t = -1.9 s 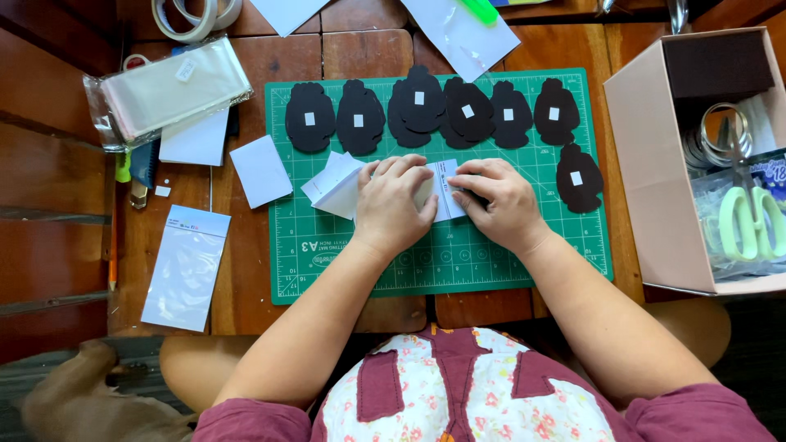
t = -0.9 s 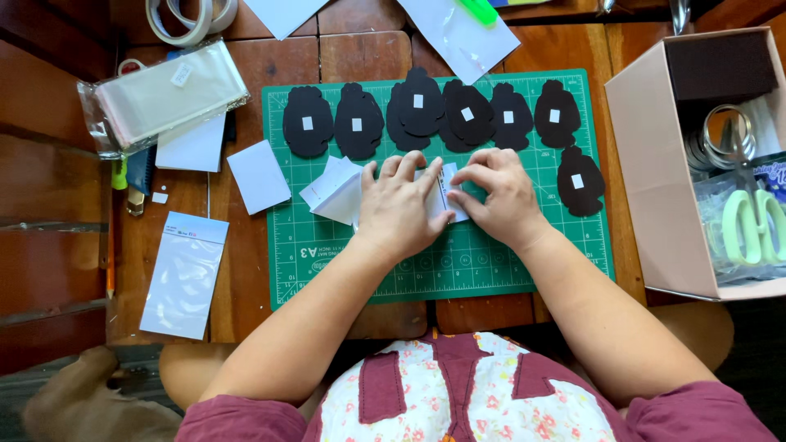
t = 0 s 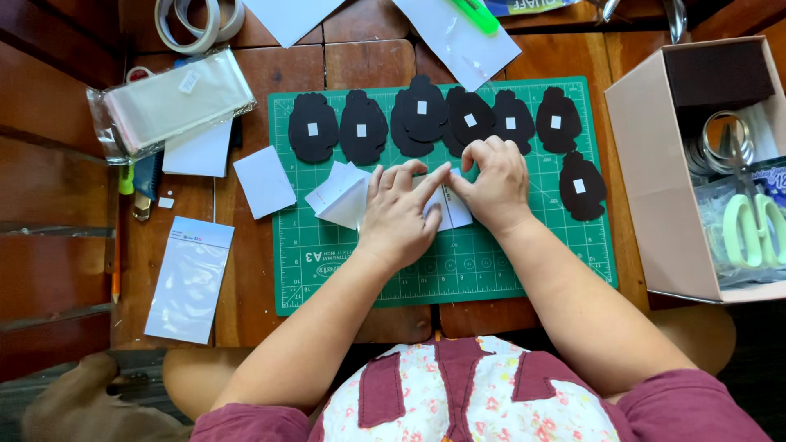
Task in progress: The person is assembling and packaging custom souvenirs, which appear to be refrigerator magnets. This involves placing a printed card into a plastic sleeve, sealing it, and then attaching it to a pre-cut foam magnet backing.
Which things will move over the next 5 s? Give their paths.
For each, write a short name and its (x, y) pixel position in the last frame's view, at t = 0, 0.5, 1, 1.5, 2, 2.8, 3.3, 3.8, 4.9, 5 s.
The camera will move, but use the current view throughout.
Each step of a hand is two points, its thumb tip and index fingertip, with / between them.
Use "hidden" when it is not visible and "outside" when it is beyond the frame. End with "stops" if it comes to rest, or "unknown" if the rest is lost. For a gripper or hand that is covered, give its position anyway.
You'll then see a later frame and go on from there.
souvenir photo card in clear sleeve: (420, 209) (420, 208) (418, 207) (419, 208) (419, 209) (419, 207) (419, 208) (417, 208) (415, 229) (413, 234)
left hand: (438, 210)/(445, 166) (449, 204)/(442, 173) (464, 195)/(461, 169) (458, 165)/(447, 158) (456, 162)/(445, 156) (445, 157)/(442, 150) (440, 155)/(438, 148) (433, 151)/(434, 146) (443, 247)/(426, 184) (441, 232)/(426, 206)
right hand: (440, 174)/(471, 172) (452, 245)/(477, 216) (464, 245)/(463, 226) (452, 179)/(483, 180) (463, 228)/(496, 217) (441, 176)/(480, 179) (442, 197)/(486, 187) (446, 225)/(492, 215) (463, 205)/(479, 188) (473, 196)/(486, 176)

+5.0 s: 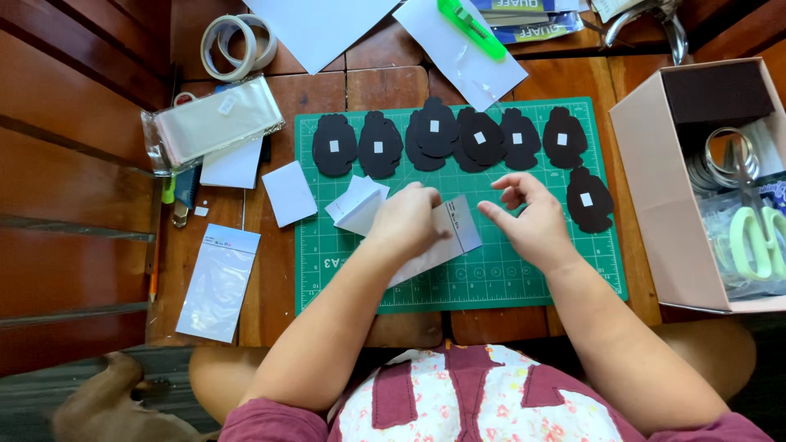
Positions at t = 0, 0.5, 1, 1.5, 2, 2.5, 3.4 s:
souvenir photo card in clear sleeve: (425, 243) (478, 194) (500, 158) (464, 150) (417, 115) (393, 103) (134, 241)
left hand: (452, 241)/(438, 217) (492, 185)/(484, 190) (433, 185)/(428, 180) (471, 189)/(462, 191) (433, 161)/(421, 161) (420, 140)/(410, 136) (153, 274)/(135, 256)
right hand: (482, 207)/(495, 189) (474, 216)/(478, 210) (478, 172)/(496, 160) (452, 155)/(458, 143) (484, 176)/(480, 170) (482, 190)/(480, 179) (497, 187)/(493, 180)

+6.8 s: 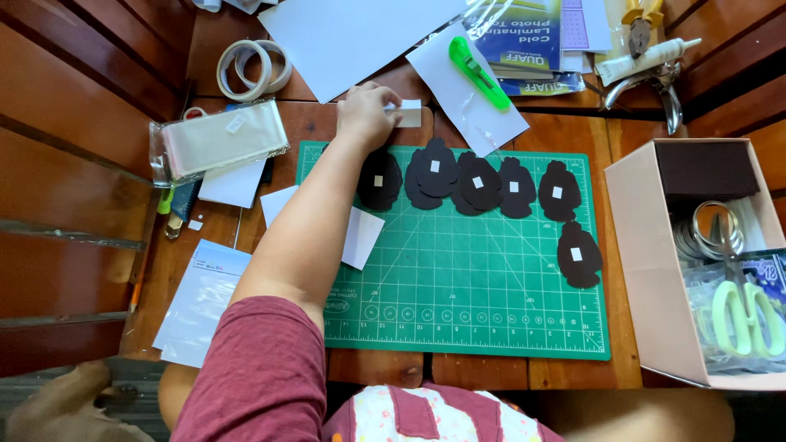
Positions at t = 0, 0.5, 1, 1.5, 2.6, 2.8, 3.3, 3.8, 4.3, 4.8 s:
printed thank-you header card: (356, 236) (356, 236) (363, 237) (433, 238) (448, 213) (447, 211) (447, 204) (443, 204) (445, 210) (451, 242)
left hand: (401, 117)/(399, 107) (377, 201)/(359, 175) (375, 256)/(347, 221) (425, 224)/(429, 211) (451, 230)/(441, 189) (448, 221)/(439, 194) (446, 210)/(444, 187) (440, 206)/(440, 188) (442, 211)/(443, 195) (440, 243)/(442, 233)

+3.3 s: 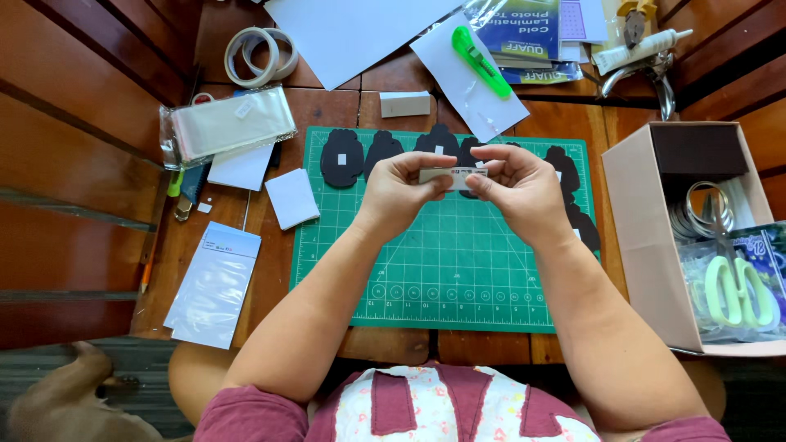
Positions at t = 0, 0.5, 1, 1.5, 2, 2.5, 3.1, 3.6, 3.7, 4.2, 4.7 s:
printed thank-you header card: (453, 178) (450, 177) (452, 184) (456, 219) (456, 220) (449, 222) (458, 220) (458, 221) (457, 220) (455, 220) (466, 216)
left hand: (453, 181)/(452, 160) (448, 177)/(448, 160) (450, 182)/(451, 167) (445, 219)/(447, 209) (442, 222)/(439, 212) (445, 228)/(446, 220) (444, 230)/(446, 219) (442, 228)/(437, 219) (436, 228)/(430, 217) (427, 230)/(432, 208) (444, 218)/(444, 216)
right hand: (467, 178)/(473, 150) (467, 180)/(473, 159) (472, 181)/(476, 170) (470, 217)/(469, 206) (468, 220)/(466, 210) (450, 229)/(461, 224) (472, 231)/(488, 224) (481, 232)/(494, 222) (482, 232)/(495, 223) (476, 233)/(486, 218) (471, 217)/(470, 215)

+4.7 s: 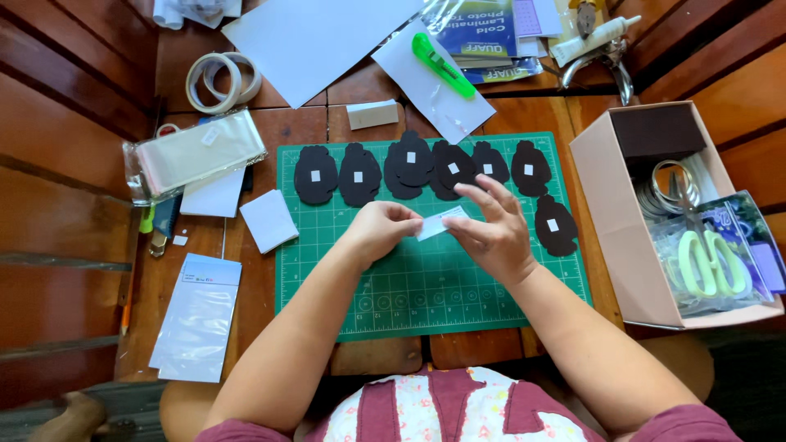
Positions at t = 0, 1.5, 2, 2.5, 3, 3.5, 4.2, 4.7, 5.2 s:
printed thank-you header card: (441, 222) (644, 130) stops
stack of small white cards: (269, 221) (269, 216) (343, 226) (419, 224) (419, 226) (411, 227) stops
printed thank-you header card: hidden hidden hidden hidden hidden (427, 193) (422, 173) (421, 180) (424, 189)
left hand: (420, 226)/(420, 224) (291, 226)/(264, 217) (348, 250)/(333, 223) (411, 247)/(414, 226) (413, 247)/(412, 226) (422, 204)/(413, 195) (419, 172)/(416, 158) (416, 173)/(416, 164) (417, 181)/(417, 176)
right hand: (446, 222)/(444, 221) (512, 203)/(510, 172) (481, 226)/(477, 203) (440, 245)/(438, 227) (437, 249)/(437, 220) (439, 205)/(441, 201) (435, 175)/(437, 158) (437, 176)/(438, 166) (435, 209)/(436, 185)

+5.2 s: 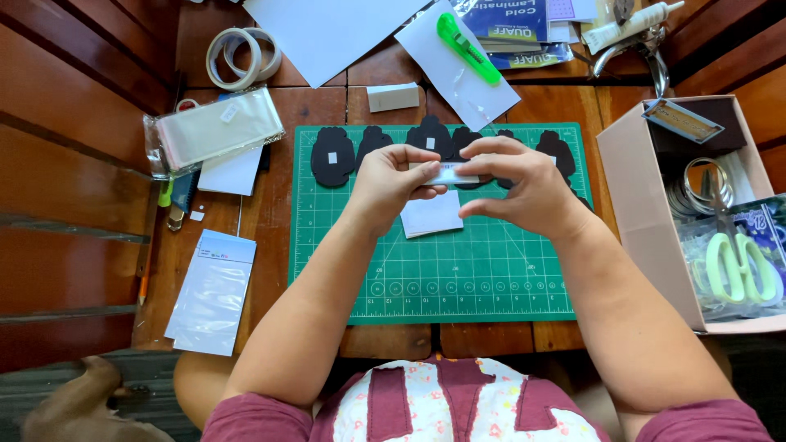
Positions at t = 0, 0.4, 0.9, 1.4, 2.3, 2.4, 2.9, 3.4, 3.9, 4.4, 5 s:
printed thank-you header card: (447, 174) (469, 183) (490, 199) (463, 166) (505, 207) (505, 207) (509, 211) (509, 208) (510, 205) (505, 205) (518, 204)
left hand: (440, 165)/(439, 160) (446, 158)/(446, 182) (483, 218)/(487, 199) (463, 164)/(447, 144) (491, 205)/(494, 199) (490, 203)/(492, 200) (493, 202)/(493, 205) (509, 208)/(498, 201) (489, 217)/(494, 206) (490, 214)/(483, 191) (503, 200)/(504, 195)
right hand: (458, 194)/(460, 170) (489, 188)/(487, 180) (491, 208)/(493, 182) (481, 179)/(488, 162) (523, 204)/(522, 195) (520, 203)/(519, 195) (515, 205)/(517, 204) (508, 213)/(513, 204) (524, 216)/(528, 205) (527, 217)/(527, 204) (528, 215)/(535, 194)

